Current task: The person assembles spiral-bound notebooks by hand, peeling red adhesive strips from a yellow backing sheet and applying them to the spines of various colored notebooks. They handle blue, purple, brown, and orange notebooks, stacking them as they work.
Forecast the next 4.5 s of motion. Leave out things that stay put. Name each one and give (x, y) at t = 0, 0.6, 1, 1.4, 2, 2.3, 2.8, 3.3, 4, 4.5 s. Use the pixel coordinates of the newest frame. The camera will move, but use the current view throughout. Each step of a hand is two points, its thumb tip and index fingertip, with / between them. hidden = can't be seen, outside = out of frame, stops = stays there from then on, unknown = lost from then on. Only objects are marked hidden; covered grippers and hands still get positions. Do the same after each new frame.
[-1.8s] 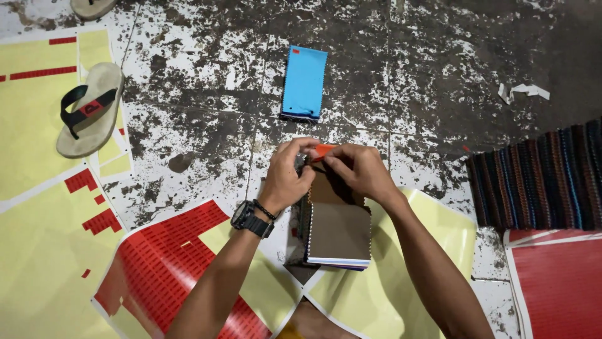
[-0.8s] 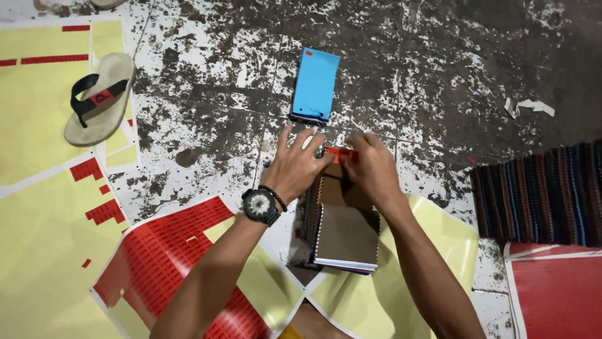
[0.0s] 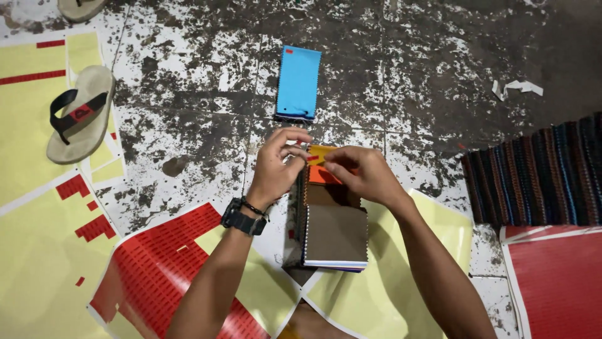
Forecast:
left hand: (301, 159)/(311, 139) (298, 159)/(311, 149) (300, 156)/(312, 154) (293, 156)/(309, 150) (308, 158)/(313, 140) (310, 163)/(318, 145) (309, 164)/(320, 148) (302, 164)/(314, 154) (294, 159)/(308, 150) (313, 138)/(324, 132)
right hand: (328, 169)/(326, 161) (324, 159)/(323, 160) (322, 158)/(323, 159) (324, 156)/(325, 153) (329, 167)/(327, 162) (329, 169)/(327, 169) (326, 169)/(325, 168) (324, 162)/(323, 162) (327, 152)/(328, 154) (326, 180)/(321, 170)

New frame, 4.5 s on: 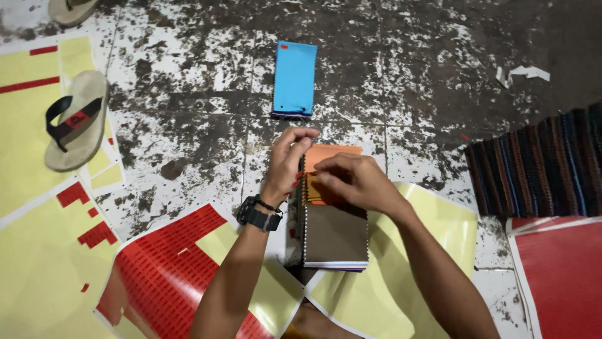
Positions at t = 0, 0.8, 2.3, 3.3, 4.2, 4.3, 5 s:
left hand: (307, 137)/(319, 131) (294, 154)/(301, 154) (311, 129)/(323, 127) (295, 154)/(312, 149) (303, 121)/(316, 119) (308, 120)/(322, 121) (297, 156)/(302, 153)
right hand: (322, 180)/(317, 169) (320, 160)/(320, 161) (320, 176)/(317, 174) (328, 157)/(328, 138) (319, 179)/(315, 175) (319, 180)/(313, 175) (319, 157)/(320, 156)

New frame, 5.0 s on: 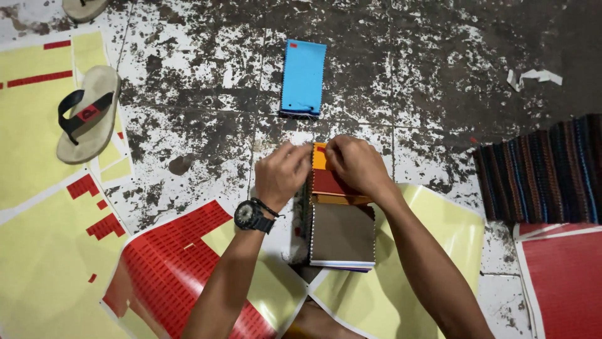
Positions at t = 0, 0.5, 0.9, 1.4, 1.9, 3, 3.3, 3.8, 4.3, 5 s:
yellow sticker backing sheet: (404, 270) (404, 270) (404, 270) (404, 270) (404, 270) (404, 270) (425, 273) (417, 276) (409, 287) (405, 290)
left hand: (306, 154)/(311, 151) (306, 156)/(316, 155) (310, 150)/(317, 137) (315, 152)/(326, 149) (312, 150)/(321, 142) (330, 164)/(330, 156) (373, 229)/(369, 219) (472, 286)/(486, 269) (461, 301)/(468, 286) (466, 296)/(463, 292)
right hand: (328, 155)/(329, 155) (336, 155)/(337, 140) (345, 171)/(346, 165) (352, 206)/(327, 165) (356, 196)/(329, 152) (322, 280)/(325, 248) (403, 288)/(412, 278) (475, 322)/(487, 316) (459, 291)/(473, 292) (459, 305)/(467, 294)

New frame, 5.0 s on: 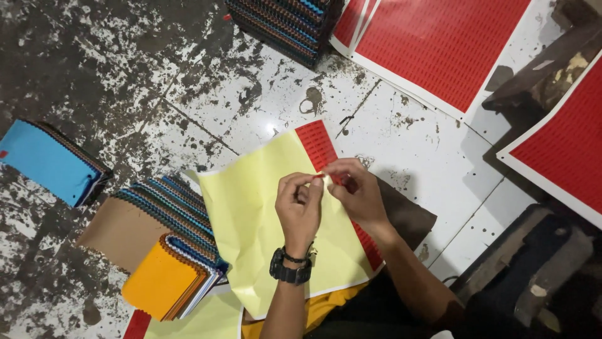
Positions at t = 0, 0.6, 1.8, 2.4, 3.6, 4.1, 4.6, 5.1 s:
yellow sticker backing sheet: (285, 220) (285, 222) (286, 221) (289, 218) (291, 223) (296, 222) (303, 212) (298, 211)
small red sticker: hidden hidden hidden hidden (292, 205) (295, 214) (229, 297) outside
left hand: (316, 182)/(314, 178) (316, 181)/(302, 166) (317, 174)/(293, 146) (309, 163)/(283, 144) (255, 177)/(256, 152) (262, 181)/(263, 158) (180, 268)/(175, 234) (126, 333)/(122, 303)
right hand: (327, 185)/(325, 171) (324, 188)/(320, 176) (327, 164)/(325, 165) (318, 145)/(324, 140) (313, 145)/(321, 142) (314, 148)/(323, 141) (317, 143)/(330, 139) (321, 143)/(328, 143)

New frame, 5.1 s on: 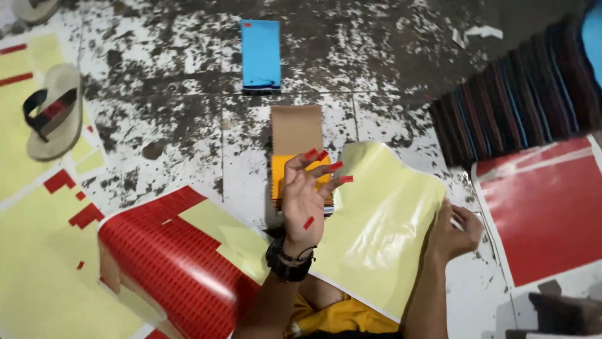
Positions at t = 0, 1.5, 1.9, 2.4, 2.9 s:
multicolored fabric swatch book: (296, 156) (296, 156) (307, 165) stops
yellow sticker backing sheet: (376, 231) (374, 218) stops
small red sticker: (309, 223) (309, 129) (283, 112) stops
left hand: (303, 174)/(310, 156) (271, 139)/(272, 132) (269, 126)/(272, 122) (276, 124)/(280, 119) (258, 117)/(262, 105)
right hand: (446, 203)/(453, 207) (318, 135)/(318, 132) (289, 113)/(289, 112) (296, 119)/(295, 105) (292, 114)/(293, 109)

